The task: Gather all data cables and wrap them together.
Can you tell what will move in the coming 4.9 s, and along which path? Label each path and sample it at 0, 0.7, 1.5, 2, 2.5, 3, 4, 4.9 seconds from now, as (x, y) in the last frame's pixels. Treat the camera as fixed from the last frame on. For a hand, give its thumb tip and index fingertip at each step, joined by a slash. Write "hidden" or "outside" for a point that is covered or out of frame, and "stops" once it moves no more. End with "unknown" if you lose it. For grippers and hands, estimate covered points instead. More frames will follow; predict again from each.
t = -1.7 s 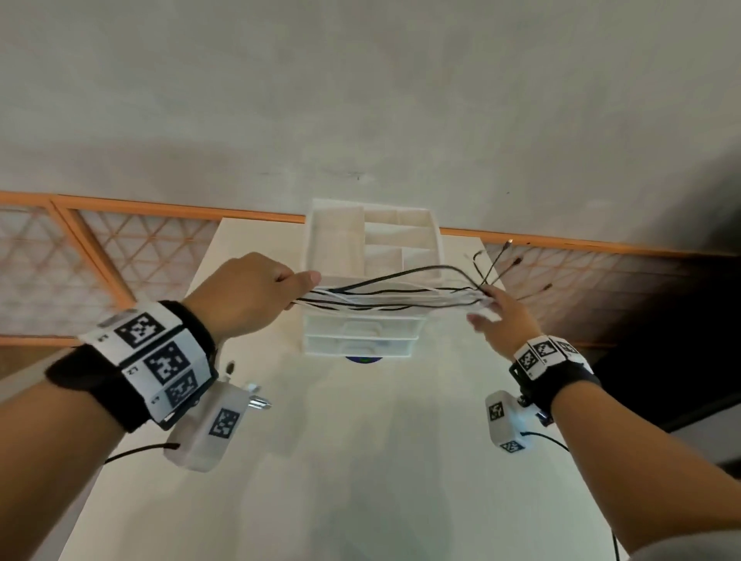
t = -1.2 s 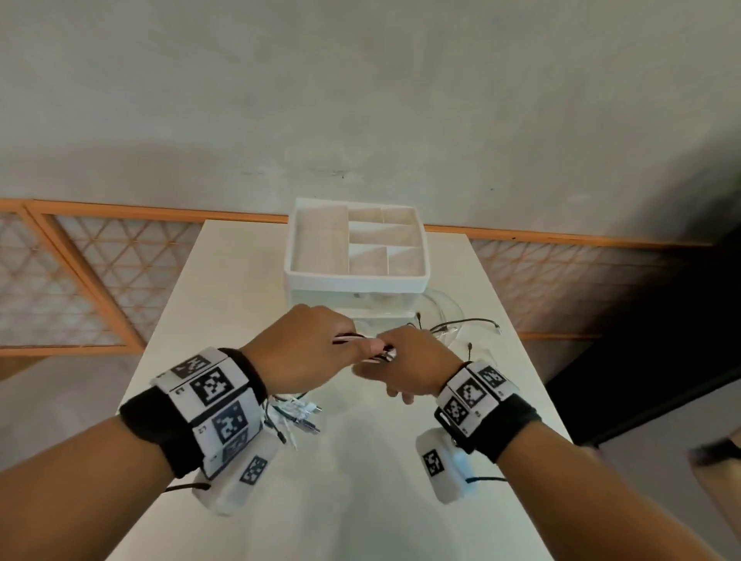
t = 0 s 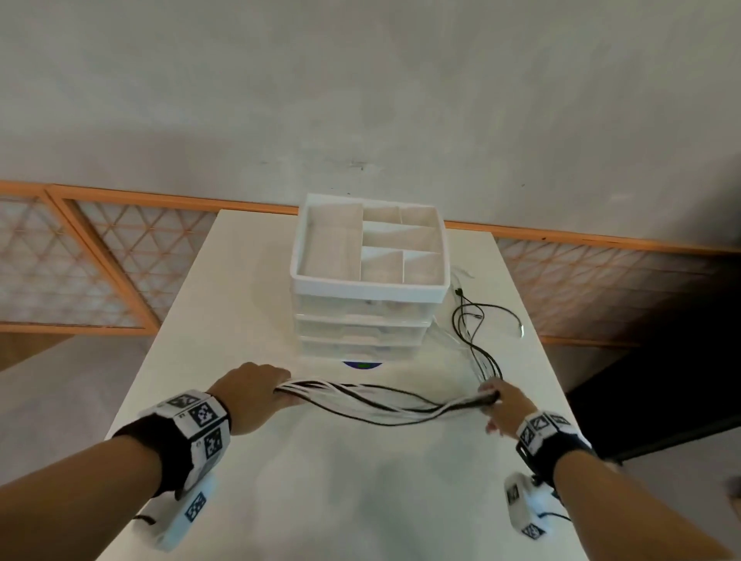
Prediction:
bundle of black and white data cables: (388, 404) (362, 378) (341, 384) (333, 387) (367, 380) (376, 364) (362, 372) (371, 373)
left hand: (308, 390)/(285, 395) (337, 394)/(322, 402) (311, 329)/(331, 394) (318, 316)/(354, 376) (370, 357)/(371, 360) (372, 366)/(362, 354) (331, 317)/(350, 355) (382, 361)/(354, 363)
right hand: (485, 406)/(477, 396) (377, 380)/(389, 398) (354, 388)/(340, 357) (344, 390)/(338, 328) (334, 428)/(363, 309) (368, 376)/(367, 376) (345, 384)/(355, 377) (348, 405)/(354, 386)

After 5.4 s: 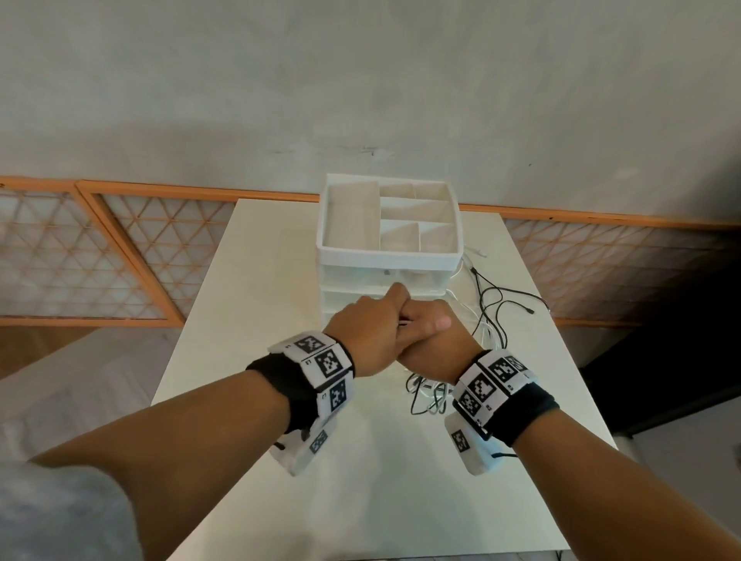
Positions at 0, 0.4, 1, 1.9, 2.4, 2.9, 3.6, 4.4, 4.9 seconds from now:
bundle of black and white data cables: (405, 326) (420, 313) (393, 342) (388, 302) (396, 289) (358, 310) (333, 317) (367, 320) (344, 289)
left hand: (448, 320)/(407, 318) (394, 300)/(358, 336) (382, 321)/(370, 352) (349, 265)/(353, 311) (364, 257)/(350, 301) (374, 252)/(368, 292) (350, 244)/(344, 285) (377, 339)/(372, 352) (376, 275)/(354, 305)
right hand: (391, 332)/(387, 336) (445, 322)/(457, 336) (369, 366)/(370, 310) (426, 316)/(412, 305) (435, 297)/(420, 323) (361, 322)/(346, 317) (391, 355)/(407, 341) (403, 311)/(409, 309) (390, 288)/(376, 275)

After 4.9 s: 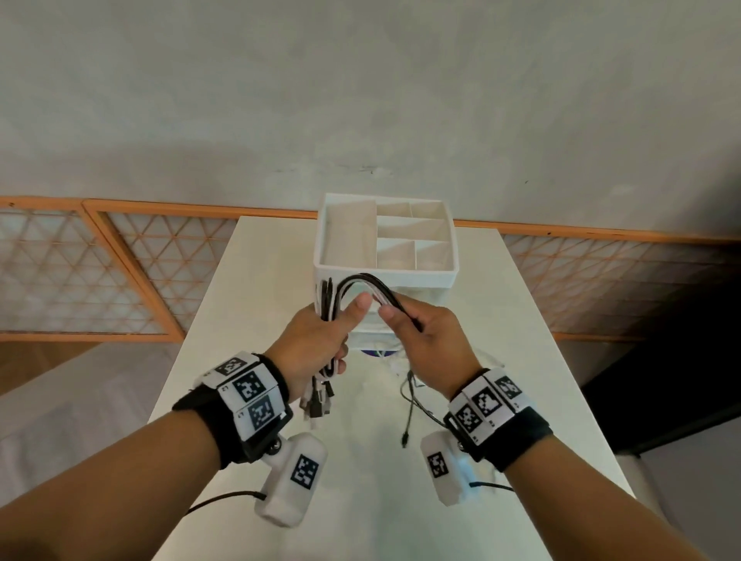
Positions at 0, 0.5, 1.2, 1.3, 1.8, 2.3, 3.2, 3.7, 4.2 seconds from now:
bundle of black and white data cables: (342, 307) (320, 312) (363, 346) (367, 347) (366, 342) (362, 342) (352, 334) (349, 320) (317, 310)
left hand: (373, 293)/(351, 322) (339, 269)/(343, 292) (393, 354)/(379, 368) (396, 366)/(373, 372) (387, 361)/(375, 365) (387, 361)/(387, 342) (366, 353)/(368, 351) (405, 296)/(367, 300) (344, 294)/(336, 294)
right hand: (388, 306)/(374, 293) (356, 349)/(349, 308) (386, 327)/(408, 346) (399, 335)/(400, 344) (398, 322)/(409, 339) (382, 346)/(375, 332) (401, 326)/(398, 325) (368, 333)/(345, 306) (354, 359)/(333, 318)

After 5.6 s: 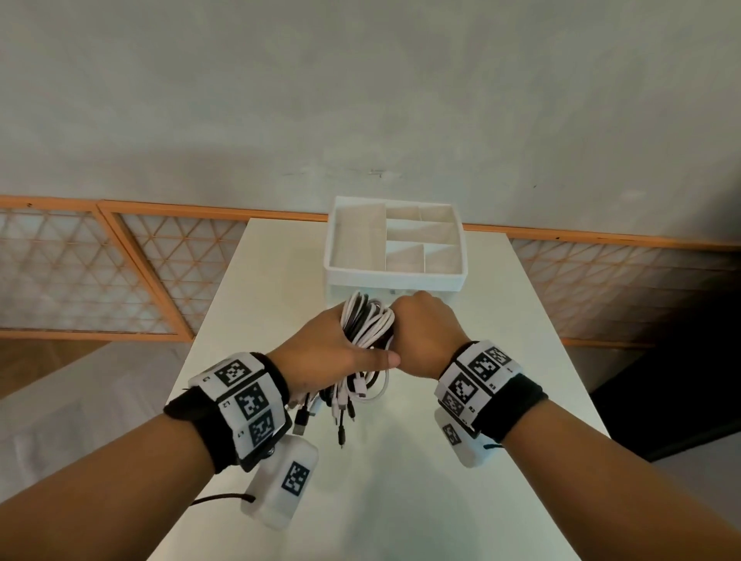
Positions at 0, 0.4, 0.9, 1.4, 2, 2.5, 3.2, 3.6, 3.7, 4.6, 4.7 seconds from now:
bundle of black and white data cables: (362, 341) (335, 323) (334, 317) (332, 319) (344, 321) (344, 312) (349, 314) (351, 318) (347, 319) (334, 316) (331, 314)
left hand: (396, 358)/(392, 329) (356, 329)/(359, 312) (362, 304)/(356, 300) (353, 319)/(349, 304) (363, 327)/(359, 311) (364, 323)/(380, 309) (379, 315)/(385, 308) (392, 311)/(397, 304) (385, 296)/(396, 300) (366, 298)/(366, 301) (362, 300)/(363, 300)
right hand: (388, 339)/(400, 343) (389, 301)/(392, 315) (389, 299)/(373, 307) (373, 327)/(373, 265) (376, 319)/(368, 323) (372, 281)/(359, 284) (379, 307)/(368, 284) (371, 314)/(365, 308) (369, 312)/(371, 320) (364, 323)/(355, 325) (366, 330)/(351, 325)

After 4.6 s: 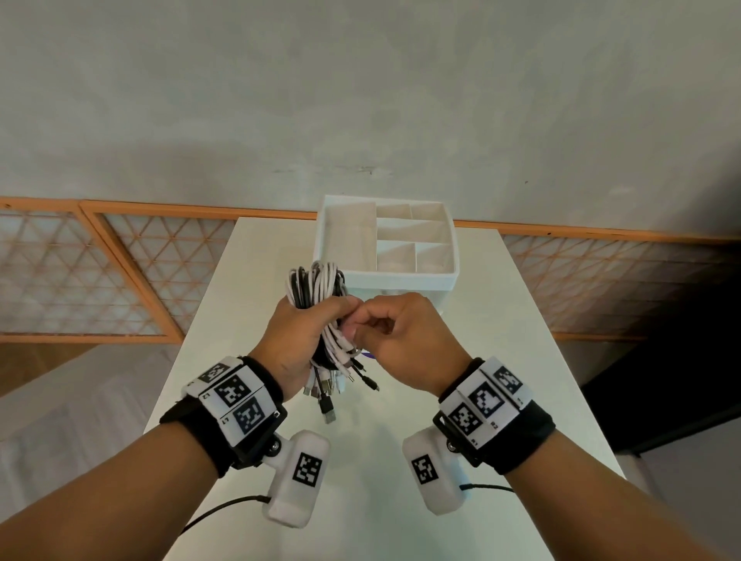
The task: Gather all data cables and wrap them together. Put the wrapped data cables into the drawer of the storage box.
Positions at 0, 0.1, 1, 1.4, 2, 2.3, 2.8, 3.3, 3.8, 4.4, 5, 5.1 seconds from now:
bundle of black and white data cables: (323, 320) (320, 318) (336, 307) (344, 303) (348, 328) (349, 325) (349, 327) (351, 340) (412, 335) (410, 324) (357, 324) (353, 330)
translucent plastic drawer: hidden hidden hidden hidden hidden hidden hidden hidden (374, 332) (368, 329) (357, 359) (357, 359)
left hand: (355, 302)/(356, 304) (351, 304)/(353, 302) (355, 311)/(360, 306) (366, 310)/(359, 299) (350, 323)/(342, 300) (356, 325)/(346, 302) (366, 341)/(365, 325) (369, 352)/(361, 349) (379, 334)/(376, 330) (390, 373)/(390, 371) (365, 317)/(330, 292) (368, 310)/(343, 288)
right hand: (353, 327)/(345, 330) (355, 334)/(341, 330) (319, 368)/(332, 277) (335, 352)/(343, 278) (341, 335)/(345, 281) (357, 330)/(345, 279) (339, 376)/(348, 315) (351, 376)/(356, 324) (406, 368)/(419, 321) (408, 360)/(413, 305) (377, 349)/(359, 303) (375, 354)/(355, 310)

